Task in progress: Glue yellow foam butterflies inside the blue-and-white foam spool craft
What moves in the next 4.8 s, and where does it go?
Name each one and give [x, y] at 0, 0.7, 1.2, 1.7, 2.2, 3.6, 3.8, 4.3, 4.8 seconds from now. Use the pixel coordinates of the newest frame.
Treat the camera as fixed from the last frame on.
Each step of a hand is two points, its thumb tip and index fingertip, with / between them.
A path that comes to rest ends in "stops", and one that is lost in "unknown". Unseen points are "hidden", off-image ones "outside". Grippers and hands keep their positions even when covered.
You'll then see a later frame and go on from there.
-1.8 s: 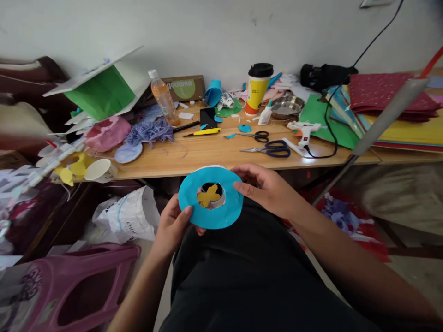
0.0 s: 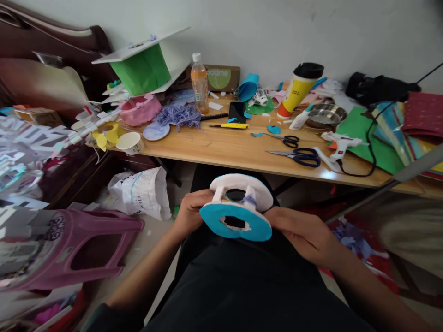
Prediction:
blue-and-white foam spool craft: [237, 208] [247, 237] [248, 249] [250, 245] [248, 243] [255, 259] [256, 258] [255, 259] [253, 253]
left hand: [222, 210]/[225, 210] [231, 229]/[237, 225] [230, 240]/[239, 234] [231, 240]/[243, 230] [233, 244]/[242, 229] [235, 246]/[243, 239] [235, 247]/[245, 239] [234, 250]/[244, 242] [230, 243]/[235, 235]
right hand: [280, 228]/[260, 224] [278, 236]/[266, 232] [274, 242]/[266, 246] [277, 238]/[265, 241] [276, 236]/[260, 237] [271, 256]/[261, 254] [272, 255]/[258, 250] [271, 253]/[253, 248] [276, 245]/[273, 253]

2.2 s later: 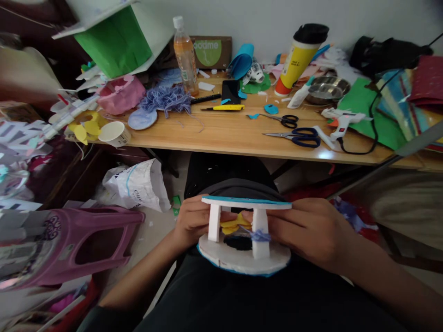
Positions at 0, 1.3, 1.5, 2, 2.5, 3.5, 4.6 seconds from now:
blue-and-white foam spool craft: [244, 233] [253, 248] [253, 248] [253, 248] [251, 243] [259, 140] [224, 108]
left hand: [229, 235]/[239, 218] [231, 238]/[239, 230] [231, 240]/[242, 230] [230, 243]/[240, 234] [225, 235]/[230, 227] [231, 185]/[237, 160] [207, 108]/[208, 108]
right hand: [275, 225]/[258, 226] [270, 243]/[259, 242] [270, 242]/[255, 238] [269, 240]/[251, 236] [275, 233]/[271, 240] [282, 149]/[268, 151] [247, 109]/[246, 99]

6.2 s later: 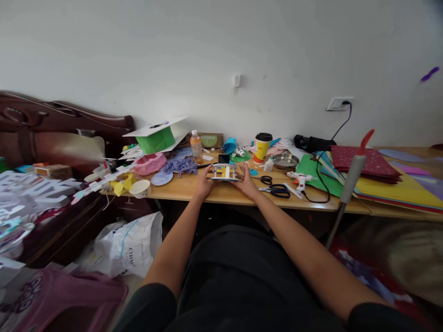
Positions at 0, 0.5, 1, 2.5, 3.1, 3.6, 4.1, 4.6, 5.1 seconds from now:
left hand: [221, 179]/[213, 164] [211, 171]/[212, 167] [216, 175]/[215, 173] stops
right hand: [231, 181]/[240, 163] [236, 175]/[236, 170] [233, 176]/[233, 172] stops

